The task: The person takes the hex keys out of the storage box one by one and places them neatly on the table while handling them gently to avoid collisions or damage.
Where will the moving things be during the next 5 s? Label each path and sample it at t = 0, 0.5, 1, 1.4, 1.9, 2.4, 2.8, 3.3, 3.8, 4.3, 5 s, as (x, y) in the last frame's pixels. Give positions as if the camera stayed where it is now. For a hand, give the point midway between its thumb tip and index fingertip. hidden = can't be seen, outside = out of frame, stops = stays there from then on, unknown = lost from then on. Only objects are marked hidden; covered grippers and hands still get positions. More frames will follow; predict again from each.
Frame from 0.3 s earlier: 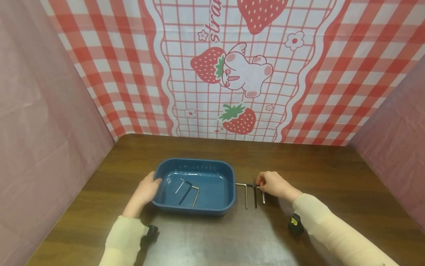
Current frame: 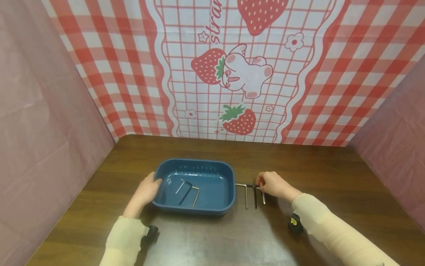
right hand: (263, 185) (253, 174) (241, 171) (235, 168) (221, 173) (206, 188) (202, 191) (202, 191) (204, 191) (206, 194) (208, 186)

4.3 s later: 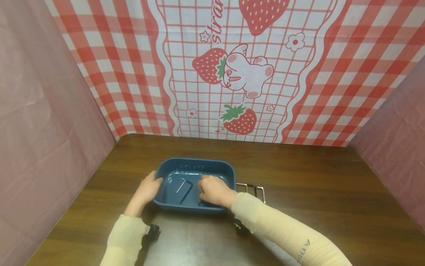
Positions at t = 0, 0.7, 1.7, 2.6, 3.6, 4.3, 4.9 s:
gold hex key: (201, 201) (205, 198) (211, 191) (224, 180) (257, 184) (271, 193) (273, 198)
right hand: (207, 193) (209, 185) (213, 178) (228, 166) (256, 170) (270, 180) (270, 185)

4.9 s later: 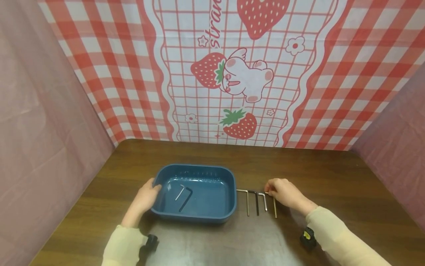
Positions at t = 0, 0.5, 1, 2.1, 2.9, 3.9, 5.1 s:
right hand: (271, 191) (272, 192) (272, 192) (239, 177) (209, 179) (194, 183) (195, 191)

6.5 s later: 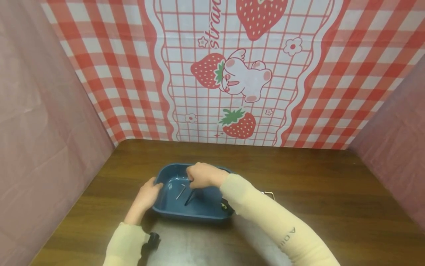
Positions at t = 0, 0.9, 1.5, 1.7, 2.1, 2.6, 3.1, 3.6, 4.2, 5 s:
black hex key: (190, 196) (203, 185) (218, 176) (223, 174) (237, 174) (252, 177) (274, 189) (285, 199) (285, 202) (285, 203)
right hand: (196, 182) (208, 177) (223, 170) (228, 168) (241, 166) (253, 168) (270, 179) (281, 188) (282, 191) (278, 189)

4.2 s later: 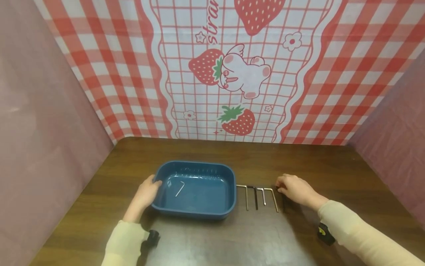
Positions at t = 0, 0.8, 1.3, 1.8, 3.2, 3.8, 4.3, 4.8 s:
right hand: (281, 188) (277, 186) (247, 171) (224, 173) (184, 169) (183, 177) (185, 181) (185, 181)

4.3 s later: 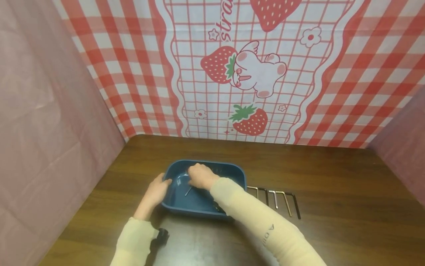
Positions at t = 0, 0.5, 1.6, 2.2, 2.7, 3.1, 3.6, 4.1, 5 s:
thin silver hex key: (189, 190) (192, 192) (194, 173) (201, 171) (209, 170) (219, 170) (245, 169) (278, 168) (306, 201)
right hand: (194, 181) (195, 181) (199, 168) (208, 163) (216, 165) (228, 163) (253, 159) (279, 165) (302, 190)

